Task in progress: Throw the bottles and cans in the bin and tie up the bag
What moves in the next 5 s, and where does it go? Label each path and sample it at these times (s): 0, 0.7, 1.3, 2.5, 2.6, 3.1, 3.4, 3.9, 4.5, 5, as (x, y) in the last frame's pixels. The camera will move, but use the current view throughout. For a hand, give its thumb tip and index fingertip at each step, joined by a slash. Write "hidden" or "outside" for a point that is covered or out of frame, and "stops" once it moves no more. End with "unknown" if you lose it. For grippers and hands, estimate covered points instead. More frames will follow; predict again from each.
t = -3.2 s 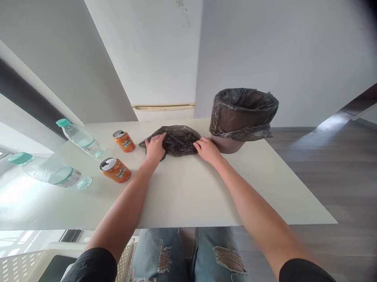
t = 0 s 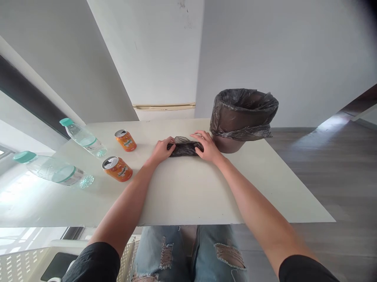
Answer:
spare black plastic bag: (184, 146) (177, 142) (179, 145) (185, 146) (182, 143) (185, 143) (186, 147) stops
left hand: (176, 145)/(177, 144) (184, 149)/(188, 143) (181, 147)/(181, 139) (180, 154)/(187, 149) (176, 151)/(184, 147) (181, 143)/(176, 137) (184, 151)/(183, 150) (183, 149)/(182, 149) (185, 151)/(185, 152) (184, 150)/(185, 152)
right hand: (195, 148)/(189, 138) (186, 149)/(181, 141) (187, 150)/(188, 142) (199, 146)/(193, 142) (199, 146)/(193, 137) (190, 144)/(190, 141) (190, 148)/(192, 138) (190, 149)/(186, 145) (187, 153)/(188, 152) (190, 146)/(185, 145)

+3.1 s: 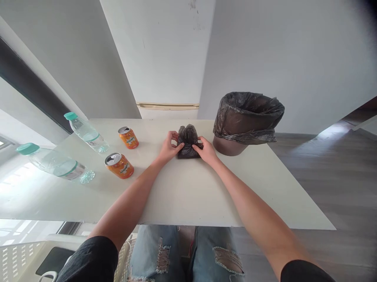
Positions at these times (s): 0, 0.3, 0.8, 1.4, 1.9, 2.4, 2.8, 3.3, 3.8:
spare black plastic bag: (188, 143) (189, 147) (189, 148) (190, 149) (189, 150) (184, 150) (189, 150) (188, 150) (234, 180)
left hand: (184, 143)/(179, 136) (186, 151)/(186, 150) (186, 149)/(185, 150) (187, 151)/(187, 152) (186, 150)/(187, 152) (179, 149)/(180, 145) (170, 139)/(173, 138) (178, 144)/(166, 149) (181, 149)/(169, 151)
right hand: (193, 145)/(193, 142) (193, 148)/(194, 138) (192, 149)/(189, 146) (190, 153)/(191, 152) (192, 147)/(187, 146) (185, 153)/(181, 145) (183, 155)/(176, 149) (183, 155)/(178, 145) (237, 184)/(229, 173)

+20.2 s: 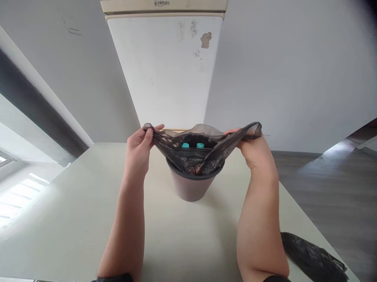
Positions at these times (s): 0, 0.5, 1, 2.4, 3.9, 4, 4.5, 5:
black bin liner bag: (197, 151) (196, 156) (197, 155) (194, 158) (201, 167) (199, 169) (191, 158) (192, 159)
left hand: (152, 127)/(156, 130) (130, 121)/(134, 130) (144, 127)/(141, 123) (203, 155)/(202, 154) (200, 155)/(193, 170) (198, 157)/(193, 173) (178, 147)/(181, 145) (193, 151)/(194, 142)
right hand: (228, 139)/(225, 135) (252, 130)/(249, 129) (234, 162)/(233, 150) (193, 146)/(204, 140) (200, 159)/(199, 161) (203, 158)/(203, 163) (212, 156)/(220, 167) (192, 165)/(191, 159)

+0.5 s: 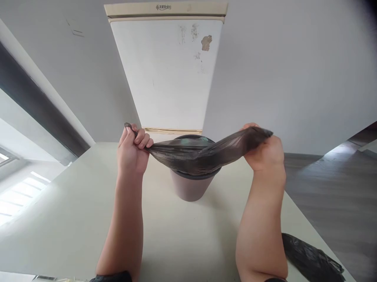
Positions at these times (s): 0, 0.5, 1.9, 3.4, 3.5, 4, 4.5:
black bin liner bag: (196, 156) (197, 155) (194, 157) (200, 167) (198, 169) (191, 158) (191, 159)
left hand: (131, 121)/(135, 130) (145, 127)/(143, 124) (202, 155)/(201, 155) (199, 155)/(192, 170) (197, 157)/(192, 172) (178, 147)/(181, 145) (192, 151)/(193, 142)
right hand: (250, 131)/(247, 131) (233, 162)/(232, 151) (192, 146)/(204, 140) (199, 159)/(199, 161) (203, 158)/(202, 163) (211, 157)/(219, 167) (191, 165)/(190, 159)

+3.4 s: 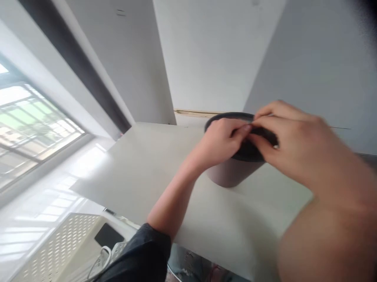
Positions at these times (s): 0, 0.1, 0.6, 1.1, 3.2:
mauve plastic bin: (234, 163) (234, 163) (234, 163) (234, 163) (223, 167)
black bin liner bag: (250, 143) (245, 146) (235, 133) (237, 134) (313, 182)
left hand: (250, 129)/(239, 146) (246, 131)/(238, 149) (220, 119)/(223, 117) (244, 121)/(246, 110) (197, 146)/(207, 132)
right hand: (249, 134)/(246, 138) (254, 134)/(251, 140) (266, 133)/(275, 147) (233, 143)/(232, 136) outside

